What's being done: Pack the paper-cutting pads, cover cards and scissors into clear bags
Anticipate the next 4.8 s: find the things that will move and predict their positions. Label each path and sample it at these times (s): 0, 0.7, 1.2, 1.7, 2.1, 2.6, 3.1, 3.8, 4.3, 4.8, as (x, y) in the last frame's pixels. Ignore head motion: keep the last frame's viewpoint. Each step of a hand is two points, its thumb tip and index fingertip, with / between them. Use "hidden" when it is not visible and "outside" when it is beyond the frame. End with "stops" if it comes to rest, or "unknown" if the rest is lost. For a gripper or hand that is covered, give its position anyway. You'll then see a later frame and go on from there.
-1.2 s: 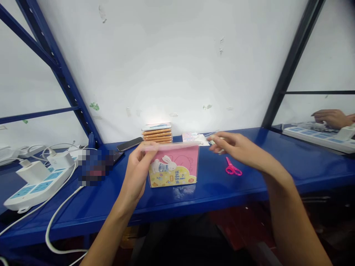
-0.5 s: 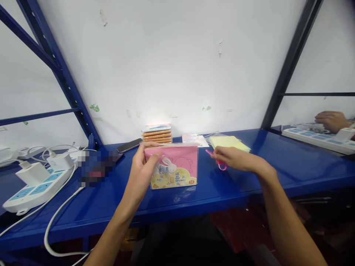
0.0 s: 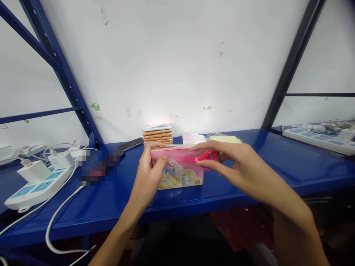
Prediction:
pink paper-cutting pad in clear bag: (179, 169) (184, 169) (185, 169) (186, 169) (184, 177) (182, 190) stops
pink scissors: (204, 157) (199, 155) (195, 155) (189, 176) (187, 181) (182, 189) stops
left hand: (167, 154)/(165, 146) (174, 157)/(172, 150) (175, 157)/(174, 149) (175, 161)/(173, 149) (173, 157)/(169, 155) (168, 172)/(168, 169) (177, 171)/(179, 173) (180, 171)/(183, 176) (173, 170)/(177, 175) (171, 171)/(176, 175)
right hand: (200, 161)/(192, 153) (203, 156)/(195, 147) (196, 157)/(185, 147) (200, 152)/(193, 143) (196, 152)/(194, 151) (191, 165)/(189, 168) (196, 166)/(191, 169) (191, 166)/(192, 174) (193, 165)/(193, 174) (195, 165)/(195, 174)

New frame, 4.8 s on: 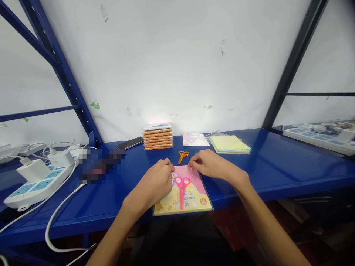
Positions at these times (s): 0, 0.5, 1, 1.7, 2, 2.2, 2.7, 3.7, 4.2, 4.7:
pink paper-cutting pad in clear bag: (182, 190) (181, 190) (182, 190) (183, 188) (183, 189) (183, 188) (183, 185) (186, 187) (176, 185) (162, 183)
pink scissors: (182, 189) (181, 189) (182, 189) (182, 188) (182, 187) (182, 188) (184, 184) (186, 188) (176, 186) (160, 185)
orange scissors: (183, 156) (183, 156) (183, 156) (183, 156) (183, 156) (183, 156) (183, 156) (183, 156) (183, 156) (196, 158)
lilac cover card: (195, 140) (195, 140) (195, 140) (195, 140) (195, 140) (195, 140) (195, 140) (195, 140) (198, 138) (203, 136)
left hand: (171, 171)/(176, 174) (175, 174)/(179, 175) (174, 173)/(176, 175) (185, 190)/(181, 173) (194, 207)/(178, 172) (194, 207)/(177, 172) (198, 209)/(181, 167) (200, 224)/(180, 173) (184, 218)/(173, 173) (162, 214)/(158, 173)
right hand: (194, 165)/(194, 174) (195, 164)/(199, 174) (196, 164)/(197, 173) (189, 165)/(189, 166) (189, 165)/(193, 168) (188, 160)/(195, 166) (187, 157)/(191, 157) (183, 153)/(182, 150) (187, 147)/(186, 143) (184, 155)/(189, 155)

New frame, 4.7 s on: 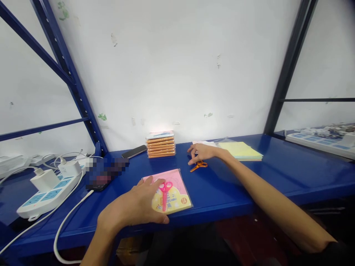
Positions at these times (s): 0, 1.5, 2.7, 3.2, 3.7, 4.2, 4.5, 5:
pink paper-cutting pad in clear bag: (166, 191) (194, 147) (190, 146) stops
pink scissors: (165, 193) (192, 145) (188, 145) stops
orange scissors: (199, 166) (222, 163) stops
yellow-topped stack of cutting paper: (241, 151) (241, 151) hidden (237, 155) (276, 196) (230, 168) (209, 169) (209, 170)
lilac cover card: (204, 145) hidden (180, 168) (172, 167) stops
left hand: (167, 222)/(162, 181) (196, 154)/(193, 148) (170, 156)/(167, 153) (181, 161)/(185, 159) (283, 202)/(282, 199) unknown
right hand: (187, 163)/(192, 162) (195, 145)/(194, 140) unknown

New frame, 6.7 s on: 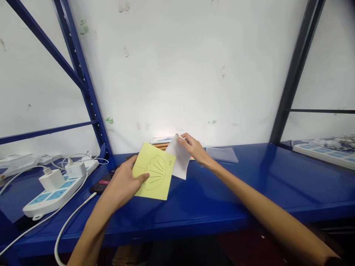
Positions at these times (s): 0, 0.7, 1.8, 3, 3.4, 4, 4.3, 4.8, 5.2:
yellow-topped stack of cutting paper: (154, 172) (154, 160) (170, 169) (176, 169) (181, 170) (154, 160) (146, 158) (142, 158) (145, 156)
lilac cover card: (179, 157) (177, 159) (187, 173) (189, 170) (194, 169) (182, 154) (175, 153) stops
clear zip bag: (222, 154) (222, 154) (222, 154) (222, 154) (229, 150) hidden (238, 156) hidden (226, 182)
left hand: (150, 172)/(149, 161) (150, 163)/(149, 153) (174, 163)/(163, 156) (184, 177)/(177, 167) (187, 179)/(181, 169) (168, 165)/(157, 148) (164, 166)/(154, 151) (163, 163)/(145, 144) (160, 168)/(150, 152)
right hand: (178, 138)/(178, 142) (173, 154)/(172, 150) (185, 155)/(179, 154) (232, 145)/(235, 143) (233, 144)/(235, 142) (235, 146)/(236, 153) (228, 151)/(229, 158) (235, 144)/(235, 148) (229, 157)/(231, 167)

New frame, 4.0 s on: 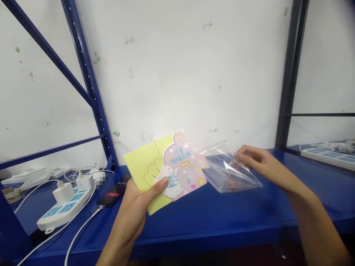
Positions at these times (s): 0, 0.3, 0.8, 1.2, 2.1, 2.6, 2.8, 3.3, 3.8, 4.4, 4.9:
yellow-topped stack of cutting paper: (159, 171) (151, 170) (147, 170) (150, 169) (141, 173) (192, 187) (186, 187) (178, 176) (167, 169) (165, 179) (169, 180)
lilac cover card: (182, 167) (175, 166) (173, 165) (175, 165) (176, 164) (193, 175) (200, 180) (190, 174) (187, 166) (182, 182) (185, 184)
clear zip bag: (229, 169) (221, 171) (224, 174) (221, 192) (229, 207) (230, 203) (229, 197) (230, 207) (229, 209) (238, 208) (236, 199)
left hand: (171, 177)/(161, 160) (167, 178)/(158, 163) (166, 175)/(150, 157) (164, 179)/(154, 164) (167, 184)/(152, 172) (182, 197)/(192, 192) (183, 201)/(188, 207) (176, 190)/(178, 185) (174, 180)/(169, 169) (171, 188)/(169, 169) (171, 194)/(171, 174)
right hand: (235, 156)/(237, 162) (228, 161)/(231, 168) (235, 154)/(236, 157) (228, 168)/(231, 177) (233, 168)/(239, 177) (233, 165)/(239, 175) (234, 162)/(240, 172) (234, 169)/(241, 179) (233, 167)/(240, 179) (235, 171)/(239, 178) (231, 163)/(234, 169)

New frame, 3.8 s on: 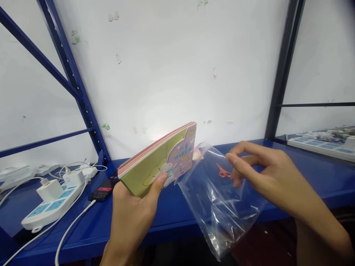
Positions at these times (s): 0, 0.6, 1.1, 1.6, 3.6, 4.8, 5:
yellow-topped stack of cutting paper: (158, 160) (157, 171) (161, 172) (164, 174) hidden (162, 177) (164, 178)
lilac cover card: (180, 157) (175, 174) (178, 175) (179, 177) hidden (176, 181) (179, 182)
clear zip bag: (221, 199) (230, 198) (227, 190) (230, 189) (220, 194) (226, 191) (228, 191)
left hand: (166, 171)/(160, 161) (162, 180)/(161, 161) (163, 186)/(163, 165) (165, 186)/(165, 166) unknown
right hand: (225, 156)/(232, 167) (228, 159)/(231, 167) (224, 152)/(227, 158) (226, 151)/(229, 156) (216, 156)/(220, 164) (223, 151)/(227, 157) (220, 153)/(225, 159)

